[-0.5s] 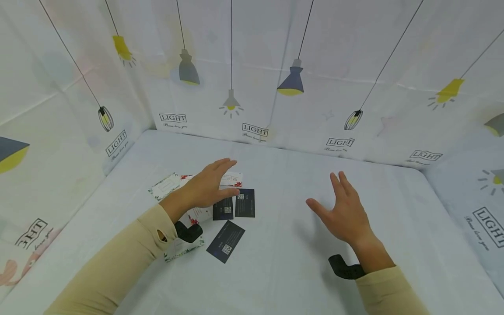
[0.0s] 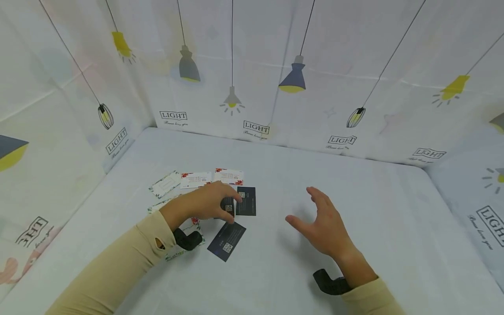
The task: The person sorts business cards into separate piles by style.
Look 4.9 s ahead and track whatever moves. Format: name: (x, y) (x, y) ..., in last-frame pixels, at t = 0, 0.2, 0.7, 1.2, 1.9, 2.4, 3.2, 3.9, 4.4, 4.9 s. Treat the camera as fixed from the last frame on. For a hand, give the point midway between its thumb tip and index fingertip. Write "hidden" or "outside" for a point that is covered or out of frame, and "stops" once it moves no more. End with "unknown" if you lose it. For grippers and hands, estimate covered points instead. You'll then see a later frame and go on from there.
black business card with QR code: (227, 241) (227, 241) (227, 240) (227, 241) (226, 240) (229, 239) (242, 237) stops
left hand: (245, 210) (246, 216) (247, 226) (246, 226) (244, 225) (242, 225) (235, 227) (239, 229) stops
right hand: (303, 201) (289, 209) (255, 237) (241, 244) (238, 238) (246, 234) (269, 228) (265, 235) (260, 245) (260, 245)

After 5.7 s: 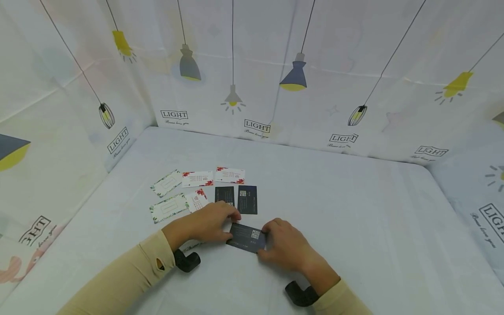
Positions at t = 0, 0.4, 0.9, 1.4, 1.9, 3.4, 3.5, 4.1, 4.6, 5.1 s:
black business card with QR code: (247, 238) (250, 234) (255, 226) (264, 215) (273, 203) (277, 182) stops
left hand: (244, 228) (247, 229) (251, 222) (257, 210) (265, 198) (271, 178) stops
right hand: (267, 239) (270, 235) (272, 228) (281, 217) (290, 205) (294, 183) stops

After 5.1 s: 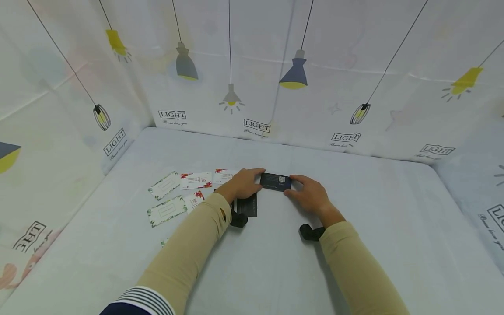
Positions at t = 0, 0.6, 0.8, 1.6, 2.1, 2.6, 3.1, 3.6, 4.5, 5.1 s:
black business card with QR code: (247, 205) (247, 205) (247, 205) (247, 205) (247, 203) (251, 208) (260, 211) (261, 210) (263, 206) (269, 191)
left hand: (270, 177) (270, 178) (270, 177) (263, 193) (260, 195) (261, 197) (261, 205) (263, 204) (264, 199) (269, 186)
right hand: (294, 183) (293, 183) (293, 183) (288, 189) (276, 198) (269, 206) (268, 210) (272, 209) (275, 206) (286, 191)

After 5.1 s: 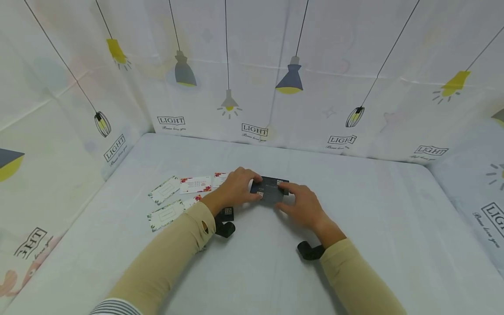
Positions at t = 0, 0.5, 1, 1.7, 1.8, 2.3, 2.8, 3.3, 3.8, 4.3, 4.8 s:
black business card with QR code: (267, 193) (273, 187) stops
left hand: (267, 188) (274, 183) (275, 180) (273, 181) (272, 181) (252, 185) (230, 194) (228, 194) (228, 194) (226, 198) (234, 201)
right hand: (284, 193) (292, 188) (292, 186) (293, 185) (292, 185) (272, 196) (245, 208) (235, 210) (237, 209) (245, 203) (238, 211)

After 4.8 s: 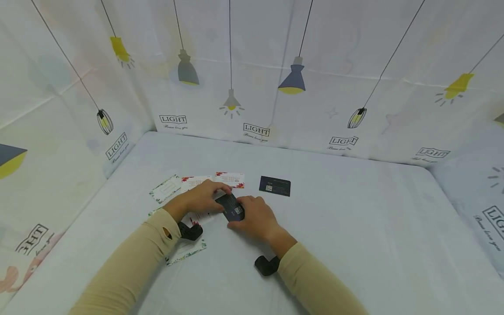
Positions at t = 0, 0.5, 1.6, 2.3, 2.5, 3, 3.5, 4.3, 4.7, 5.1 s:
black business card with QR code: (231, 207) (233, 207) (232, 208) (232, 208) (232, 207) (230, 208) (234, 209) (240, 203) (250, 196) (263, 189)
left hand: (235, 201) (234, 200) (234, 203) (235, 203) (235, 202) (236, 203) (237, 206) (242, 200) (249, 194) (260, 186)
right hand: (239, 211) (245, 207) (245, 208) (245, 208) (245, 208) (244, 210) (248, 209) (255, 203) (267, 197) (281, 190)

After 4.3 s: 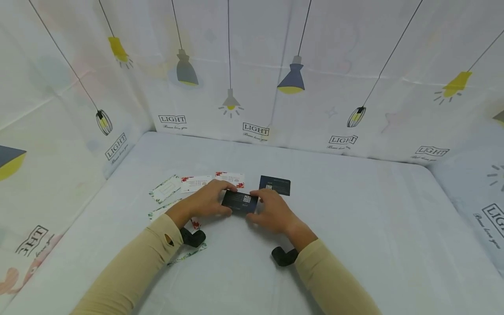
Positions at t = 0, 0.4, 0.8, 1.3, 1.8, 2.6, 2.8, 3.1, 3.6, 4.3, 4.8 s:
black business card with QR code: (240, 203) (249, 196) (263, 188) (274, 184) (276, 184) (275, 184) stops
left hand: (242, 200) (249, 194) (260, 186) (270, 182) stops
right hand: (255, 202) (267, 197) (281, 190) (292, 185) (294, 185) (292, 185) (293, 185) (293, 186) (291, 186) (269, 189) (262, 191)

